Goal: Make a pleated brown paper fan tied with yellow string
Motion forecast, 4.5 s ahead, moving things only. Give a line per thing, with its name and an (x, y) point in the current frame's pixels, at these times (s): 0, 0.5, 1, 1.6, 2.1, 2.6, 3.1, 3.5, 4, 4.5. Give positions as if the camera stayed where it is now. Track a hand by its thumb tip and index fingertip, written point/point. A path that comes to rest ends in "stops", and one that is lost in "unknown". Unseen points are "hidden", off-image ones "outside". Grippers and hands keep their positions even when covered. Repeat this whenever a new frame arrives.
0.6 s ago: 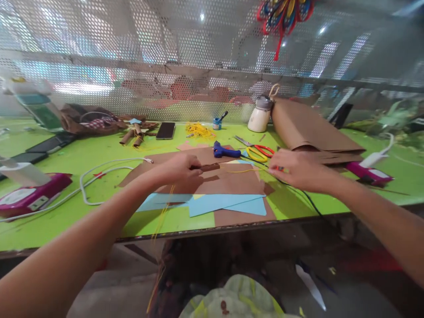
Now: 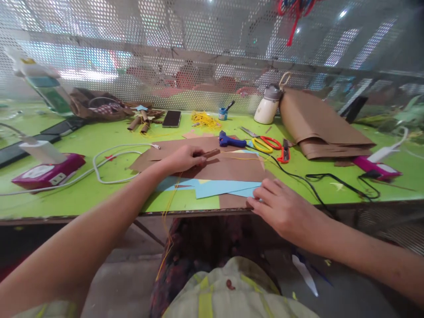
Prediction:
pleated brown paper strip: (208, 155) (208, 156) (207, 155) (202, 158) (197, 146) (187, 134) (201, 151) (210, 162) (207, 174) (205, 177)
small brown paper sheet: (237, 200) (238, 199) (257, 201) (242, 168) (231, 134) (219, 173) (222, 169) (227, 170) (228, 168) (227, 171)
long yellow string: (175, 190) (174, 193) (173, 195) (171, 199) (172, 192) (169, 185) (168, 190) (170, 196) (165, 210) (165, 211)
left hand: (208, 160)/(204, 164) (207, 162)/(204, 165) (207, 162)/(202, 165) (205, 162)/(204, 164) (201, 152)/(198, 156) (189, 141)/(189, 143) (198, 157)/(203, 157) (204, 167)/(205, 171) (202, 176)/(206, 175) (199, 178)/(202, 178)
right hand: (259, 209)/(252, 206) (256, 207)/(256, 211) (285, 217)/(278, 219) (256, 130)/(256, 136) (246, 146)/(240, 145) (222, 193)/(213, 196) (229, 179)/(222, 182) (231, 184)/(224, 187) (227, 182)/(222, 177) (224, 176)/(226, 177)

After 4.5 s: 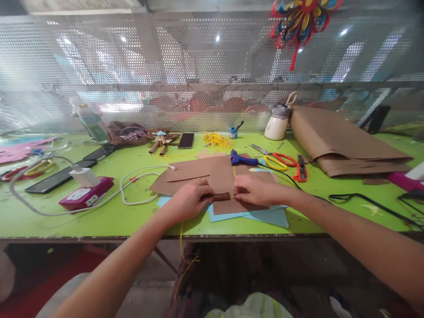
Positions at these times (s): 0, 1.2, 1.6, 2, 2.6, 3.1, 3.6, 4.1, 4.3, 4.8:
blue hot glue gun: (240, 159) (240, 159) (236, 158) (235, 159) (250, 166) (243, 175) (242, 177) (239, 177) (240, 176) (242, 175)
right hand: (239, 196)/(240, 197) (253, 156)/(253, 160) (248, 163)/(243, 161) (244, 163)/(241, 161) (256, 170)/(253, 178) (247, 180)/(252, 192) (245, 181)/(254, 192) (241, 182)/(248, 189) (242, 181)/(249, 188) (246, 179)/(251, 187)

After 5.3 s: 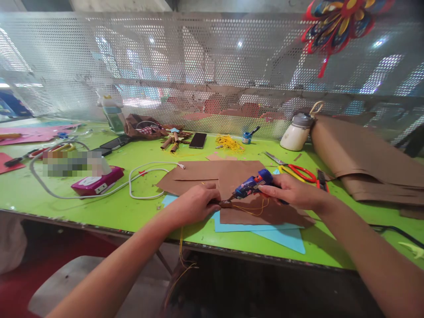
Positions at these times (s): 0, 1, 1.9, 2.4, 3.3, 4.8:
pleated brown paper strip: (222, 204) (222, 205) (222, 204) (223, 204) (224, 196) (218, 196)
long yellow string: (181, 240) (181, 241) (181, 241) (181, 242) (181, 236) (181, 228)
left hand: (221, 206)/(219, 207) (220, 206)/(219, 208) (220, 205)/(220, 207) (221, 204)/(220, 206) (218, 195)/(214, 202) (227, 193)/(216, 202)
right hand: (259, 190)/(265, 199) (260, 191)/(262, 198) (259, 193)/(261, 199) (263, 192)/(270, 201) (267, 183)/(263, 192) (263, 190)/(261, 193)

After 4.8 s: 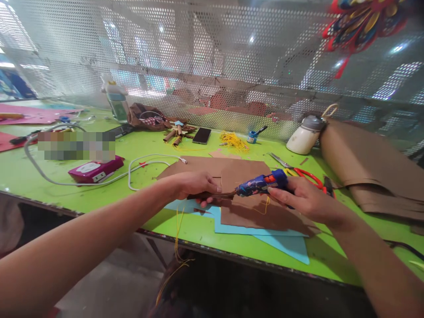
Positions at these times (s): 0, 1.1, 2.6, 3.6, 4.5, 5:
pleated brown paper strip: (221, 195) (220, 198) (222, 199) (222, 198) (225, 203) (224, 191)
blue hot glue gun: (264, 184) (267, 184) (268, 186) (269, 173) (243, 164) (267, 151)
right hand: (270, 193)/(266, 196) (273, 193)/(268, 195) (273, 196)/(265, 194) (275, 175)/(268, 184) (247, 163)/(242, 169) (270, 152)/(262, 164)

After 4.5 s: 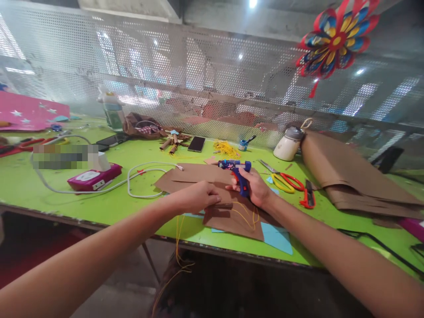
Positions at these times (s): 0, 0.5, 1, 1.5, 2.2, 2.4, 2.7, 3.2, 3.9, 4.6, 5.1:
pleated brown paper strip: (221, 205) (220, 194) (219, 193) (220, 191) (220, 192) (221, 191) (222, 191) (222, 192) stops
blue hot glue gun: (237, 170) (255, 159) (262, 200) (262, 198) (261, 197) (261, 196) (263, 195) (264, 196) (262, 196) stops
left hand: (223, 201)/(212, 210) (226, 192)/(221, 203) (224, 190)/(217, 196) (225, 185)/(221, 190) (225, 189)/(222, 190) (225, 201)/(221, 191) (223, 198)/(222, 191) (225, 196)/(219, 195) (222, 196)/(218, 196) stops
right hand: (240, 169)/(235, 175) (258, 160)/(252, 169) (265, 213)/(256, 200) (264, 210)/(257, 201) (263, 208)/(258, 204) (263, 208)/(259, 206) (264, 207)/(259, 204) (267, 207)/(262, 208) (264, 207)/(257, 203) (262, 207)/(255, 202) (263, 206)/(259, 209)

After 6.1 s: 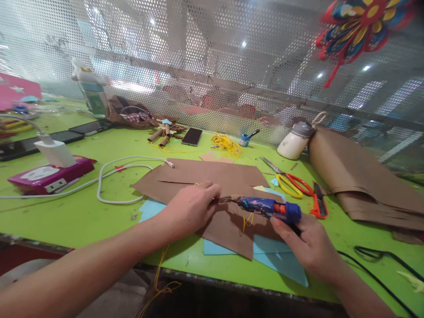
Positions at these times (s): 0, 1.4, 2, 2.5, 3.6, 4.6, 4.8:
pleated brown paper strip: (223, 200) (223, 199) (222, 199) (223, 199) (216, 189) (222, 198) (219, 201)
blue hot glue gun: (270, 208) (271, 206) (269, 204) (276, 199) (258, 177) (267, 180) (267, 180)
long yellow string: (161, 261) (161, 259) (161, 260) (161, 259) (165, 249) (165, 249) (162, 261)
left hand: (219, 203)/(213, 204) (222, 204)/(214, 204) (221, 203)/(214, 203) (221, 204)/(214, 203) (215, 200)/(213, 190) (216, 205)/(212, 204) (216, 210)/(213, 206)
right hand: (273, 223)/(264, 217) (273, 221)/(272, 229) (273, 217)/(268, 222) (277, 212)/(268, 208) (266, 184)/(259, 174) (265, 204)/(253, 194) (260, 214)/(259, 216)

